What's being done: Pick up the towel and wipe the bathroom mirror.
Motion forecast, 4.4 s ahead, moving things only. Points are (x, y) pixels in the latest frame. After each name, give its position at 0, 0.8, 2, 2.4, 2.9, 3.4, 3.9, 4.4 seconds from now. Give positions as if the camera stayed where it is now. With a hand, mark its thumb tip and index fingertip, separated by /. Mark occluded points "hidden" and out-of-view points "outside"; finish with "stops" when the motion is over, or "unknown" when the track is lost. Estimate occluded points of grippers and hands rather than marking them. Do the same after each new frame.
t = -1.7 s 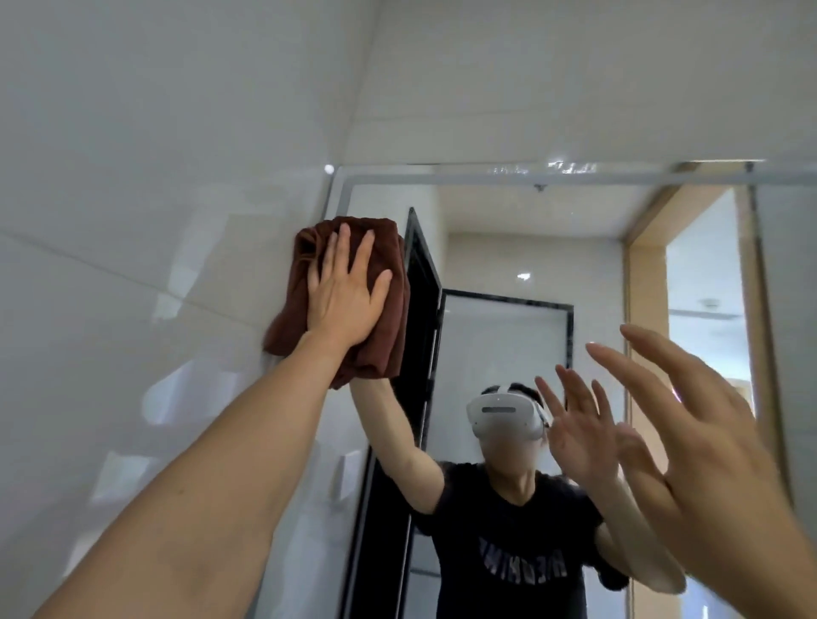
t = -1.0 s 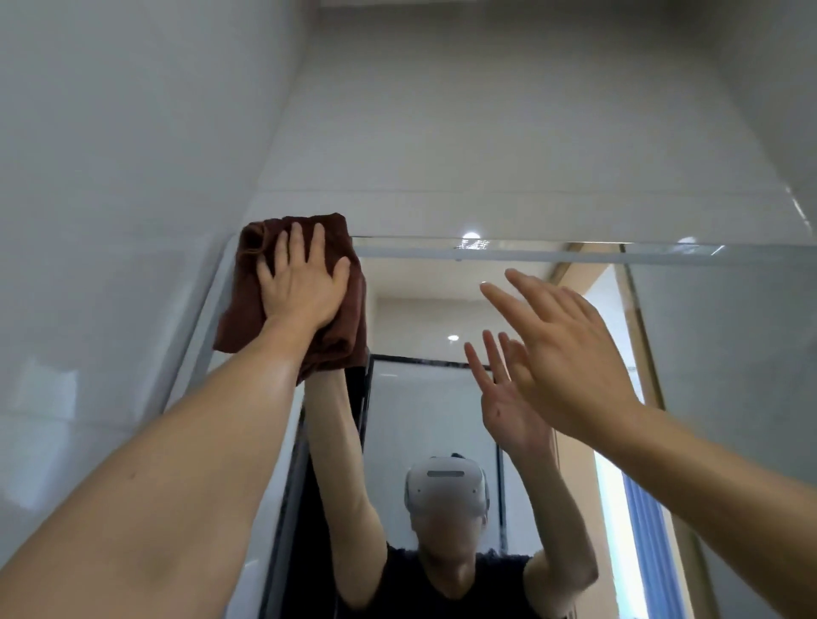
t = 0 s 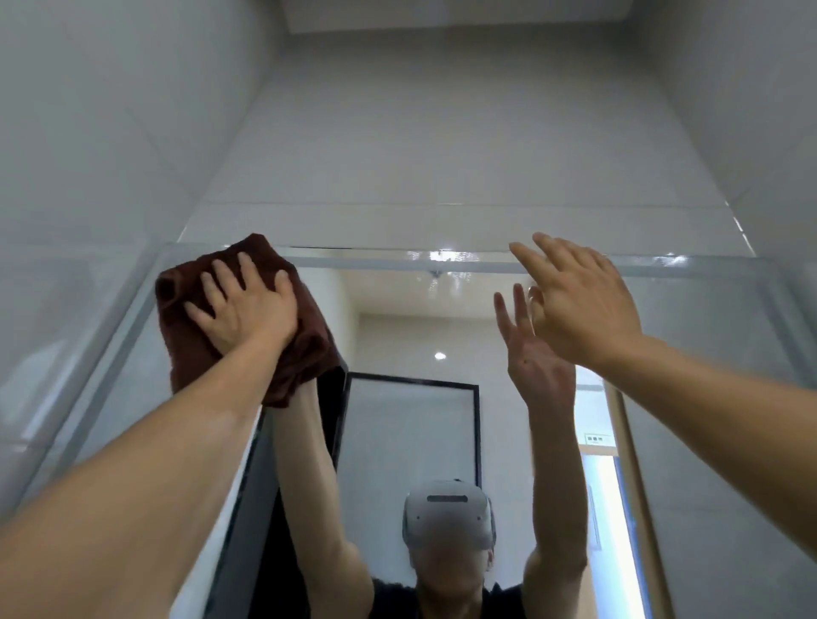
brown towel: (245, 322) (683, 337) (295, 420) (670, 422) (717, 502) (166, 547) (184, 610) outside
left hand: (278, 274)/(239, 258) (769, 315)/(738, 260) (348, 371)/(311, 337) (756, 387)/(694, 327) outside/(777, 420) (236, 509)/(220, 444) (258, 545)/(221, 487) (806, 585)/(756, 506)
right hand: (535, 287)/(518, 240) outside/(803, 210) (543, 358)/(528, 305) outside/(814, 327) outside/(792, 355) (426, 406)/(427, 353) (373, 510)/(368, 449) outside/(806, 579)

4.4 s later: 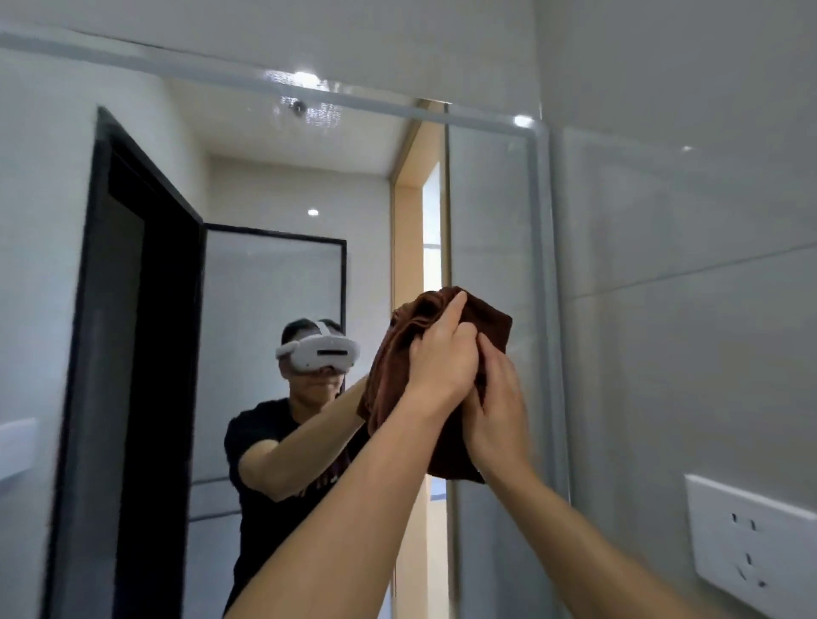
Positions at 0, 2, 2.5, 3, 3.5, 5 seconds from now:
brown towel: (437, 380) (446, 531) (403, 562) (359, 595) outside outside
left hand: (469, 325)/(469, 292) (392, 488)/(397, 490) unknown
right hand: (467, 369)/(483, 330) (407, 498)/(453, 454) unknown

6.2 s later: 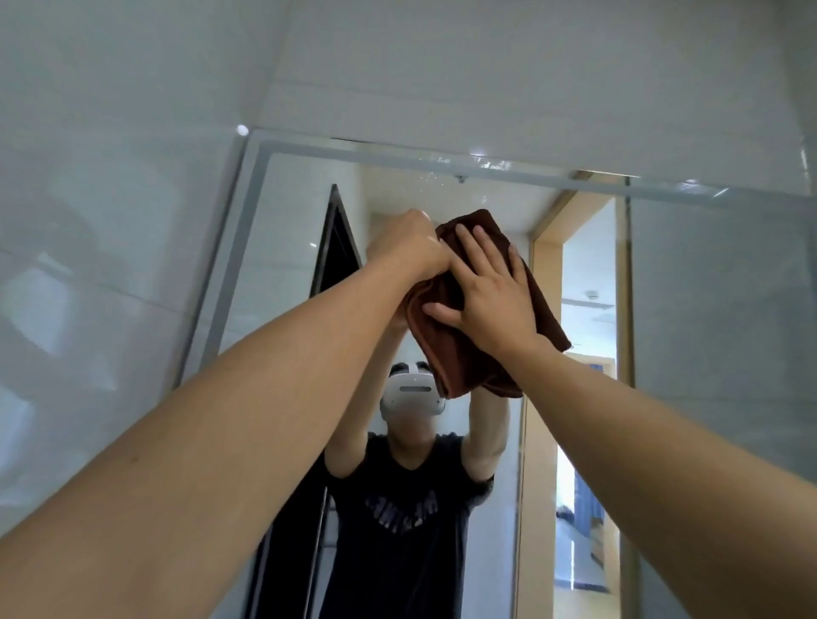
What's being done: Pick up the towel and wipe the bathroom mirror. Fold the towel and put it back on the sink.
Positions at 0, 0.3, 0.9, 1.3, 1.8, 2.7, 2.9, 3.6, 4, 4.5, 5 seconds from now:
brown towel: (475, 304) (486, 318) (444, 409) (376, 504) outside hidden outside hidden hidden outside outside
left hand: (435, 257)/(426, 254) (466, 263)/(454, 257) (451, 306)/(458, 292) (302, 371)/(347, 381) outside outside outside outside outside outside outside
right hand: (425, 301)/(443, 236) (460, 310)/(480, 240) (518, 336)/(492, 329) (435, 376)/(445, 383) outside outside outside outside outside outside outside

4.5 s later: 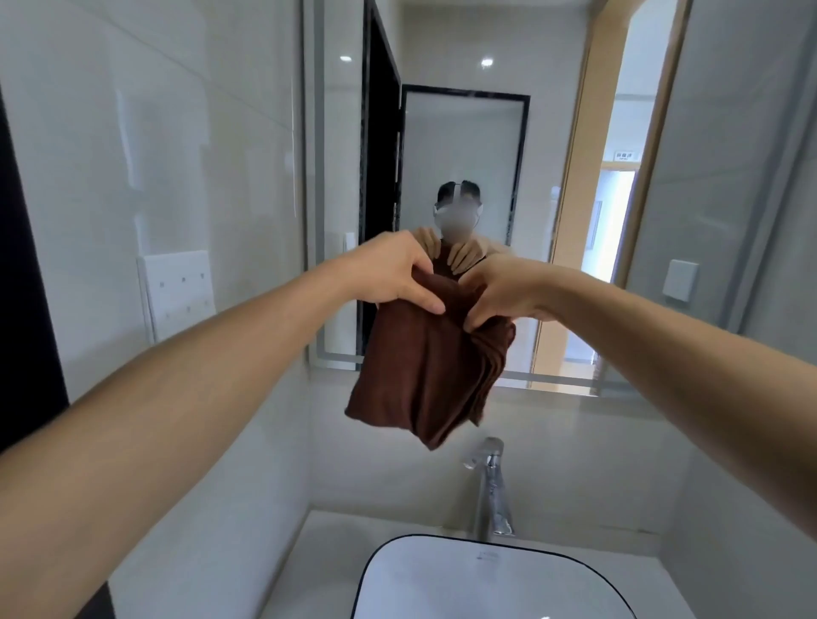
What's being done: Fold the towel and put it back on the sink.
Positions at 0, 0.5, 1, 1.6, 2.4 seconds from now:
brown towel: (431, 360) (421, 327) (367, 411) (287, 586) outside
left hand: (446, 314)/(423, 305) (408, 284)/(401, 285) (344, 360)/(342, 356) (259, 545)/(273, 525) (281, 577)/(287, 580)
right hand: (465, 328)/(451, 314) (456, 284)/(442, 281) (398, 355)/(389, 351) (325, 539)/(309, 528) (332, 582)/(327, 577)

